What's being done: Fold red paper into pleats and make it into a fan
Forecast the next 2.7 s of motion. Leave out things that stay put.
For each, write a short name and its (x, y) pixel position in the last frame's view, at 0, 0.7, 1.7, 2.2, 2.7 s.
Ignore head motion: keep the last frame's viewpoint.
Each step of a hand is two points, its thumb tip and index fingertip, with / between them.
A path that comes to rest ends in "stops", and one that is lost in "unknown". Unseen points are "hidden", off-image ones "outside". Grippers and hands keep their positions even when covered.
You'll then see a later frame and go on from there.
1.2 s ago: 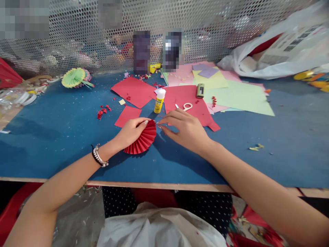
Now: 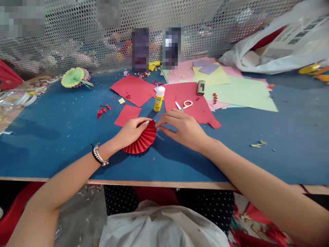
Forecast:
red pleated paper fan: (143, 139) (146, 143) (147, 144) stops
left hand: (149, 122)/(155, 122) (153, 127)/(156, 124) (155, 129)/(157, 125) stops

